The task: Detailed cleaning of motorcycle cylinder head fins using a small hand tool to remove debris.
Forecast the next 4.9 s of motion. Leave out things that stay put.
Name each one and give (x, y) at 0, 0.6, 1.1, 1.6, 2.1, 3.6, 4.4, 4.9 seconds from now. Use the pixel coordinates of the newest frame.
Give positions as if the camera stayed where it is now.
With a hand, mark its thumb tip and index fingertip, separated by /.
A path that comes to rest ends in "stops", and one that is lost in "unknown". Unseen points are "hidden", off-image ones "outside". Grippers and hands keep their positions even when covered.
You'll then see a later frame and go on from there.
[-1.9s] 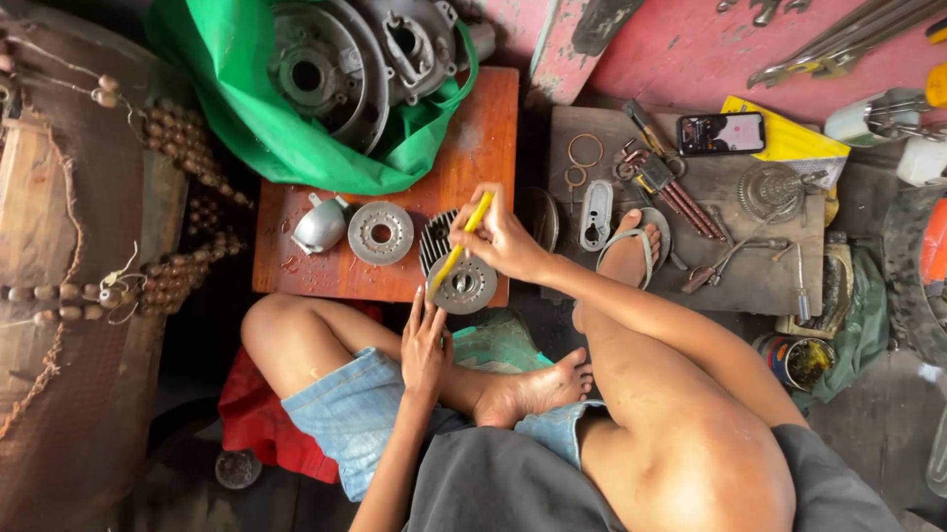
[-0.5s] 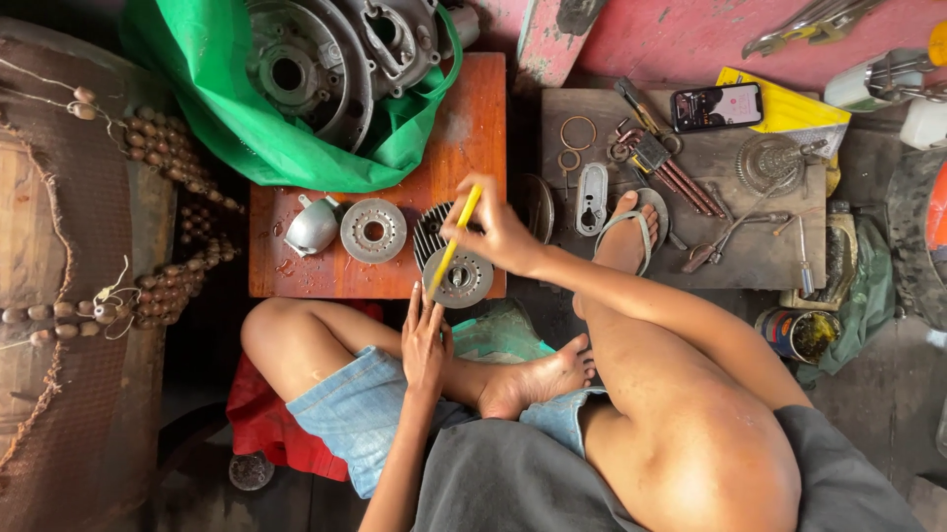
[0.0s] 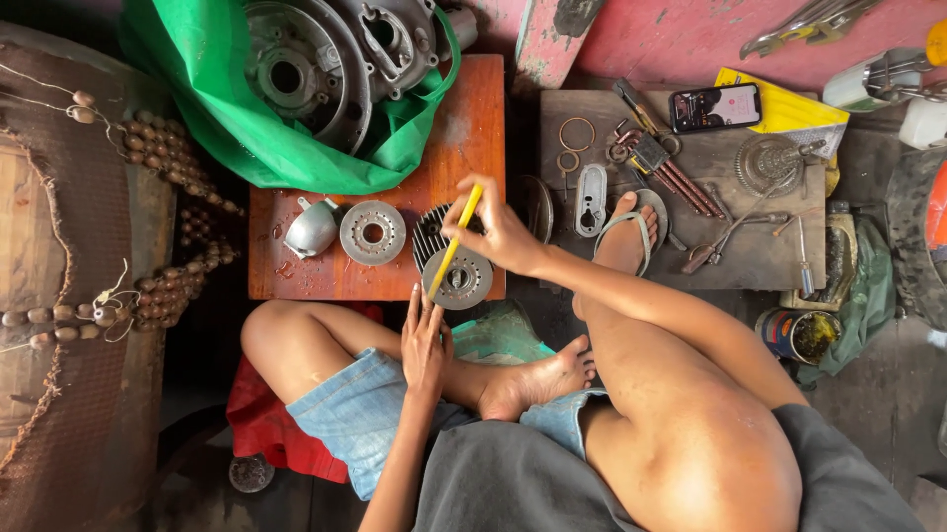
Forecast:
small yellow-handled brush: (456, 241) (450, 252) (453, 241) (458, 235) (447, 256) (456, 243) (469, 225) (457, 241)
right hand: (447, 232)/(460, 188) (443, 247)/(454, 205) (443, 235)/(456, 192) (451, 227)/(468, 186) (441, 250)/(451, 207) (450, 234)/(465, 191) (466, 210)/(489, 173) (446, 231)/(466, 189)

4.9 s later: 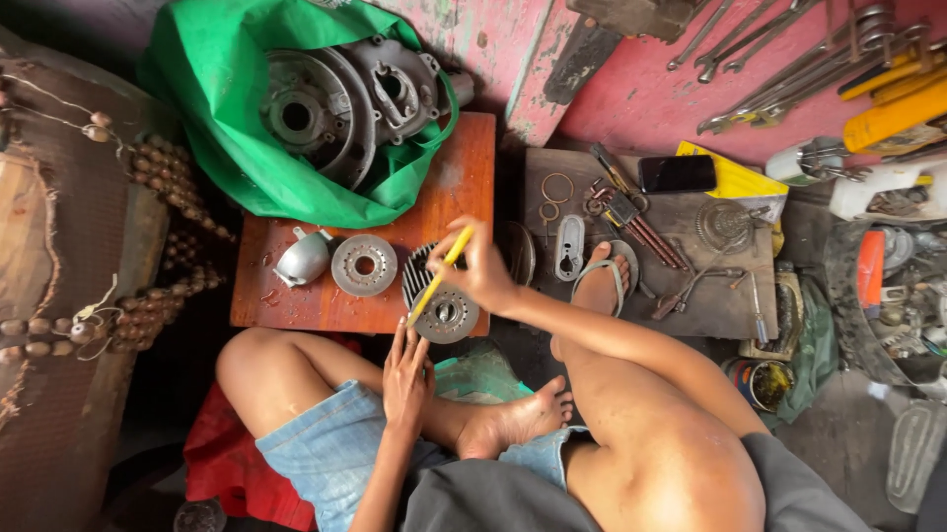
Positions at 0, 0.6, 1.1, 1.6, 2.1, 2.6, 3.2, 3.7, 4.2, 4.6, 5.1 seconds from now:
small yellow-handled brush: (441, 275) (442, 259) (428, 285) (452, 250) (447, 272) (455, 254) (430, 281) (457, 246) (450, 270) (449, 260) (439, 279)
right hand: (431, 265)/(451, 227) (441, 250)/(458, 219) (427, 275)/(435, 237) (457, 237)/(474, 205) (447, 255)/(458, 224) (458, 236)/(471, 207) (432, 266)/(441, 234) (463, 228)/(479, 203) (453, 251)/(464, 227) (454, 241)/(467, 215) (438, 259)/(446, 229)

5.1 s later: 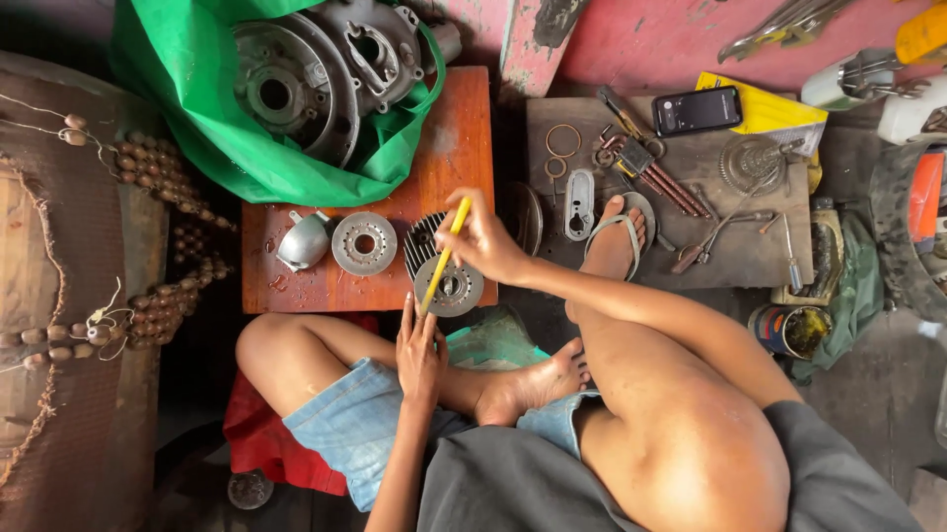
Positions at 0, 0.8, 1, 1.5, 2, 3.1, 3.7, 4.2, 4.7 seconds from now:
small yellow-handled brush: (445, 254) (438, 253) (452, 230) (447, 261) (445, 247) (445, 245) (441, 254) (444, 258) (458, 231)
right hand: (443, 234)/(449, 202) (437, 235)/(442, 202) (454, 207)/(465, 177) (445, 240)/(452, 207) (443, 229)/(451, 196) (444, 227)/(454, 194) (440, 233)/(448, 200) (444, 238)/(452, 202) (460, 210)/(476, 181)

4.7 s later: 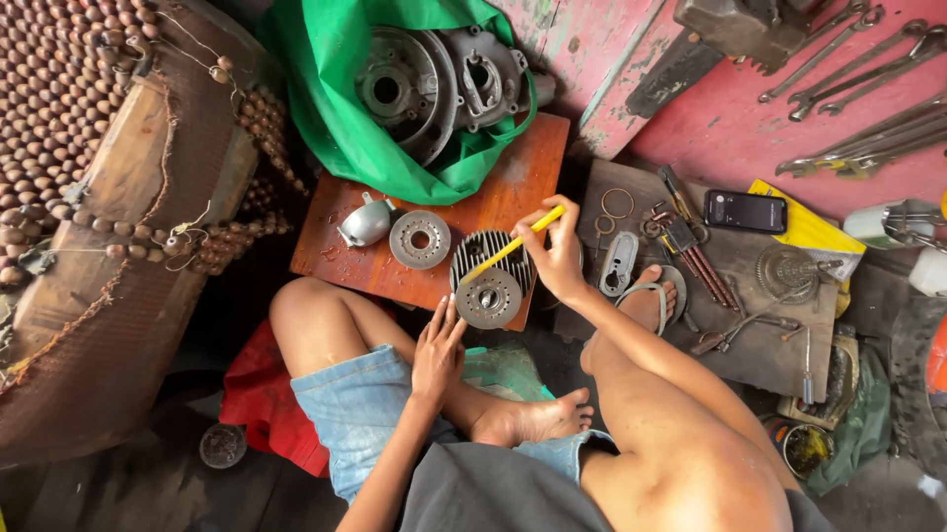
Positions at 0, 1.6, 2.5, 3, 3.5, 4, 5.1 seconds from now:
small yellow-handled brush: (512, 245) (501, 260) (523, 240) (504, 259) (511, 263) (502, 273) (501, 280)
left hand: (457, 344)/(468, 309) (503, 412)/(507, 410) (557, 452)/(583, 445) (578, 426)/(602, 401) (574, 394)/(574, 397) (550, 396)/(564, 415) (581, 377)/(597, 383)
right hand: (520, 227)/(542, 205) (500, 242)/(520, 209) (520, 222)/(535, 189) (507, 243)/(522, 211) (519, 243)/(539, 225) (507, 256)/(532, 241) (508, 257)/(530, 232)

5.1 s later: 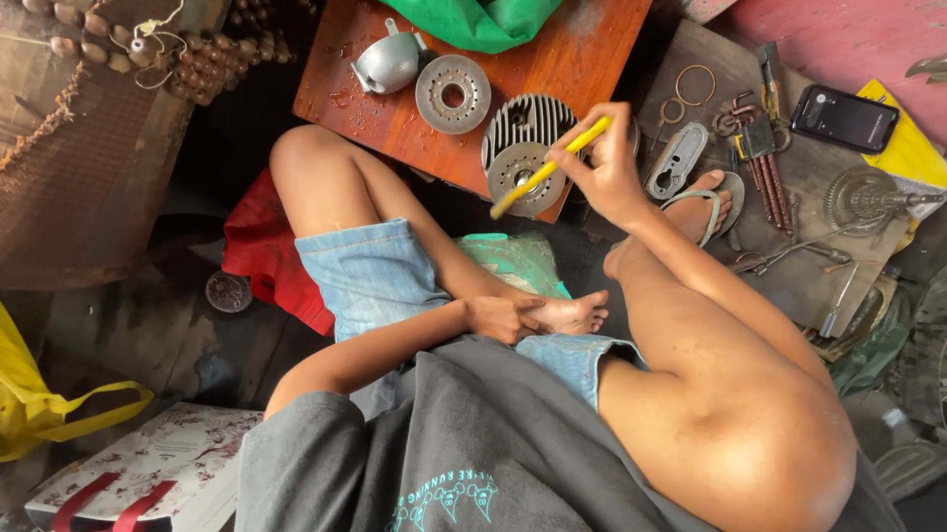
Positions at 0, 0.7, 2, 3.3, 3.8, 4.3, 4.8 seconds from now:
small yellow-handled brush: (550, 167) (567, 138) (549, 157) (535, 177) (536, 185) (557, 156) (556, 162)
left hand: (599, 295)/(615, 303) (587, 299)/(607, 304) (586, 303)/(606, 318) (584, 308)/(610, 312) (574, 312)/(608, 311) (576, 315)/(612, 314) (597, 312)/(622, 318)
right hand: (564, 141)/(600, 111) (569, 120)/(610, 98) (561, 133)/(597, 105) (551, 160)/(579, 126) (551, 162)/(580, 132) (567, 150)/(600, 126) (572, 150)/(606, 125)

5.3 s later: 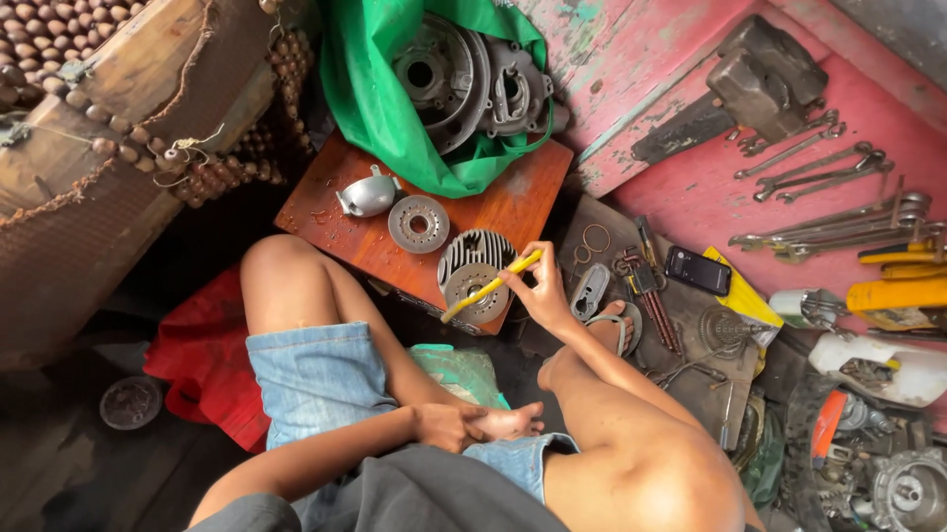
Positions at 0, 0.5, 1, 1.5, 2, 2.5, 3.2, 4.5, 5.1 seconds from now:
small yellow-handled brush: (491, 285) (499, 258) (484, 267) (505, 253) (533, 250) (505, 250) (478, 260) (473, 264) (476, 255)
left hand: (520, 407)/(545, 418) (516, 412)/(536, 419) (455, 463)/(459, 470) (455, 443)/(448, 441) (455, 447)/(447, 442) (480, 407)/(493, 394) (502, 411)/(518, 426) (494, 411)/(510, 418) (505, 401)/(527, 411)
right hand: (506, 268)/(528, 248) (507, 254)/(532, 238) (491, 257)/(519, 240) (512, 249)/(539, 239) (537, 242)/(565, 241) (512, 245)/(541, 236) (487, 246)/(515, 236) (478, 250)/(506, 235) (480, 245)/(510, 231)

